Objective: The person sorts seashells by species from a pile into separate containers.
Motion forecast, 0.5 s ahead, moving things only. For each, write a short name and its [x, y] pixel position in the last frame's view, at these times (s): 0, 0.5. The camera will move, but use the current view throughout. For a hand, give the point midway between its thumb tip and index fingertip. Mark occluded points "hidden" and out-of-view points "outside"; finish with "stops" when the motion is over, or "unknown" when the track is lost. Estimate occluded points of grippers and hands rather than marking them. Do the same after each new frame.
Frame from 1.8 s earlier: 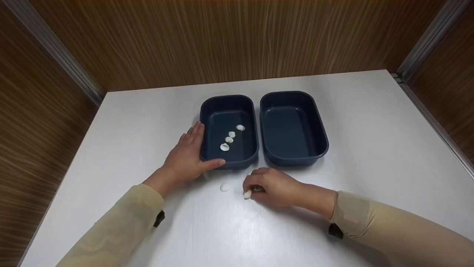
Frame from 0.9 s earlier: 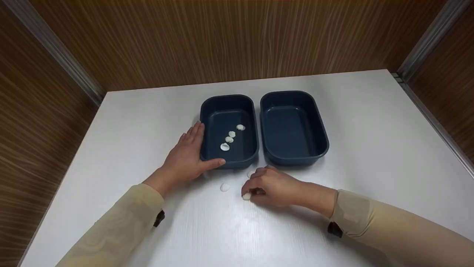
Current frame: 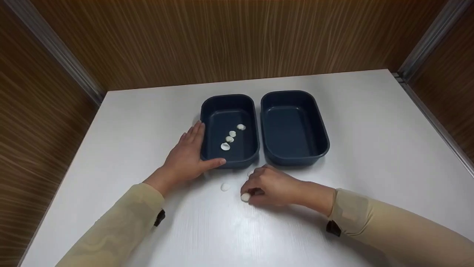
white seashell: [245, 197] [240, 156]
right hand: [251, 195] [244, 157]

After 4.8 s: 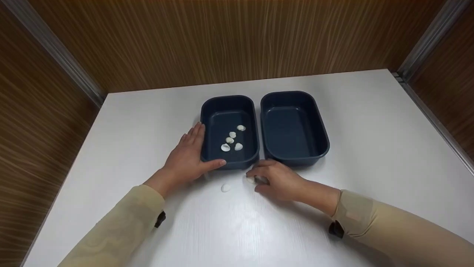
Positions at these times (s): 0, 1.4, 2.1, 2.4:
white seashell: [252, 179] [250, 184] [250, 187] [244, 169]
right hand: [256, 179] [255, 185] [253, 187] [248, 170]

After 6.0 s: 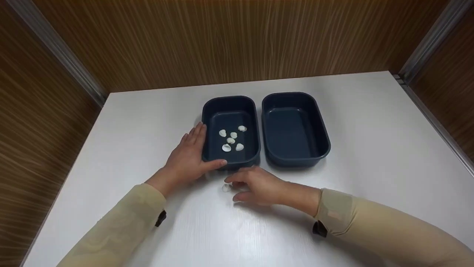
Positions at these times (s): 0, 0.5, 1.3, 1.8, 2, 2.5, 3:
white seashell: [227, 188] [226, 188] [229, 195] [230, 198] [232, 199] [238, 202] [240, 162]
right hand: [234, 189] [230, 189] [234, 194] [235, 197] [237, 199] [245, 200] [244, 163]

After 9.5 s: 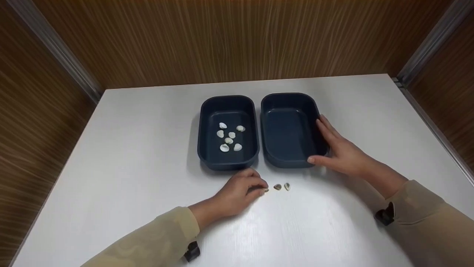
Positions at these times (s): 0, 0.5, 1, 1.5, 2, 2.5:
small brown seashell: [265, 190] [265, 193] [265, 194] [273, 182] [278, 133] [284, 125]
left hand: [270, 188] [269, 192] [269, 194] [278, 180] [284, 133] [292, 123]

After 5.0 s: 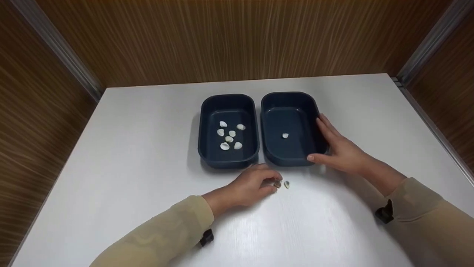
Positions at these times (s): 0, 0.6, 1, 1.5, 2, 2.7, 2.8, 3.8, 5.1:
small brown seashell: [277, 185] [277, 184] [276, 185] [277, 185] [276, 186] [275, 180] [276, 178] [285, 140] hidden
left hand: [283, 183] [283, 185] [282, 185] [281, 186] [280, 186] [280, 179] [281, 178] [292, 140] [299, 134]

